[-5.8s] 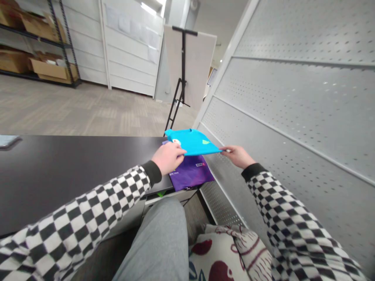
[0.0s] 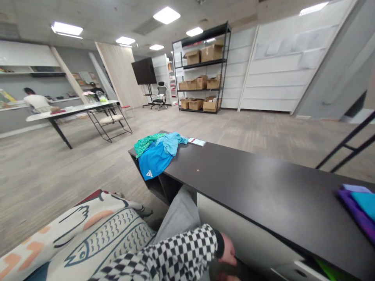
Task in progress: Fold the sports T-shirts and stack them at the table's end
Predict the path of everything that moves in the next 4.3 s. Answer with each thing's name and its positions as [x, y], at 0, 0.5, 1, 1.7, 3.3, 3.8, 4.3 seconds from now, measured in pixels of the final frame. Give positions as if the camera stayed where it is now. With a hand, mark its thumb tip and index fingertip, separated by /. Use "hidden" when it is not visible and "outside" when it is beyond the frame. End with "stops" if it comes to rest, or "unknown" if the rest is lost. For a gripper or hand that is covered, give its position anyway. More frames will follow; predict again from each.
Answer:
light blue ERKE T-shirt: [172, 142] [176, 137] [181, 132] [234, 173] [242, 183] [256, 191] [278, 205]

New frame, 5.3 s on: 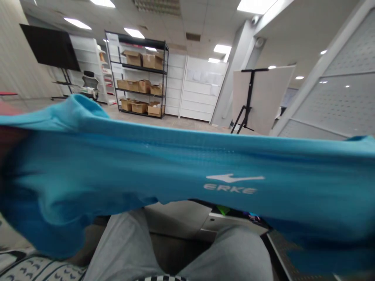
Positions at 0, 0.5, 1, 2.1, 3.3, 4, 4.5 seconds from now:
light blue ERKE T-shirt: hidden hidden [187, 192] [185, 181] stops

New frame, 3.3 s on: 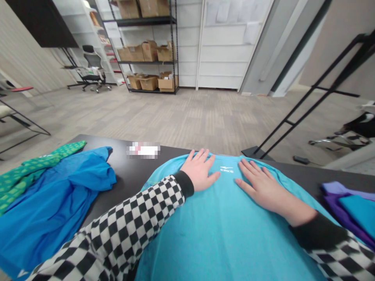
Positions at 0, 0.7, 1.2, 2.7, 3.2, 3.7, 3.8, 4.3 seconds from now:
light blue ERKE T-shirt: [226, 225] [225, 226] [226, 230] [226, 233] [225, 230] [220, 225] [220, 225] [221, 221]
left hand: [221, 176]/[214, 158] [217, 171]/[212, 156] [216, 171]/[212, 158] [215, 172]/[209, 156] [201, 180]/[206, 166] [131, 190]/[138, 179] [139, 190]/[145, 179] [138, 176]/[137, 167]
right hand: [236, 181]/[236, 164] [243, 170]/[241, 163] [242, 170]/[241, 162] [239, 174]/[241, 158] stops

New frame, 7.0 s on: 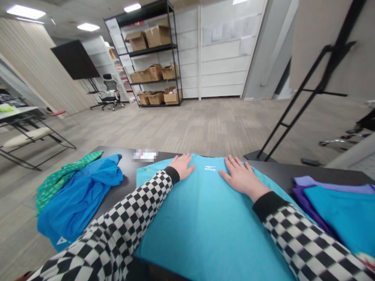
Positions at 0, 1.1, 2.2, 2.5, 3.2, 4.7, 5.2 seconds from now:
light blue ERKE T-shirt: [208, 215] [208, 215] [210, 221] [213, 226] [211, 218] [219, 229] [219, 235]
left hand: [195, 165]/[193, 158] [202, 167]/[197, 155] [187, 164]/[183, 152] [237, 182]/[238, 177] [254, 174]/[255, 174] [171, 181]/[166, 168] [178, 172]/[172, 163]
right hand: [220, 170]/[225, 158] [226, 167]/[230, 156] [284, 201]/[271, 192] [288, 200]/[280, 191] [302, 191]/[294, 189] [290, 191]/[279, 185] [289, 193]/[278, 187]

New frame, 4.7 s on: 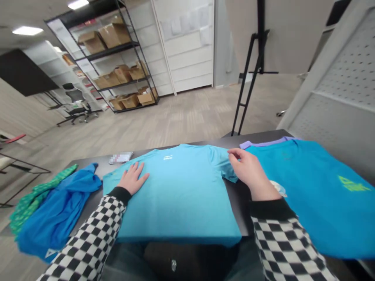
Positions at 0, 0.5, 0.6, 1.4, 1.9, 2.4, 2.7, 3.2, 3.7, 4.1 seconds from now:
light blue ERKE T-shirt: [175, 194] [174, 197] [177, 197] [173, 188] [175, 187] [169, 184] [167, 183] [167, 183] [174, 196] [165, 199]
left hand: [147, 173]/[142, 164] [152, 165]/[148, 159] [173, 163]/[170, 156] [226, 185]/[229, 178] [231, 185]/[231, 185] [229, 167]/[227, 153] [233, 164]/[232, 149] [226, 153]/[224, 137] [113, 174]/[115, 168] [106, 183]/[107, 175]
right hand: [231, 155]/[226, 153] [231, 156]/[226, 155] [232, 157]/[227, 155] [234, 157]/[227, 153] [236, 156]/[228, 153] [247, 151]/[239, 146] [250, 149]/[243, 144] [247, 149]/[242, 146] [235, 156]/[230, 155] [229, 163]/[224, 159]

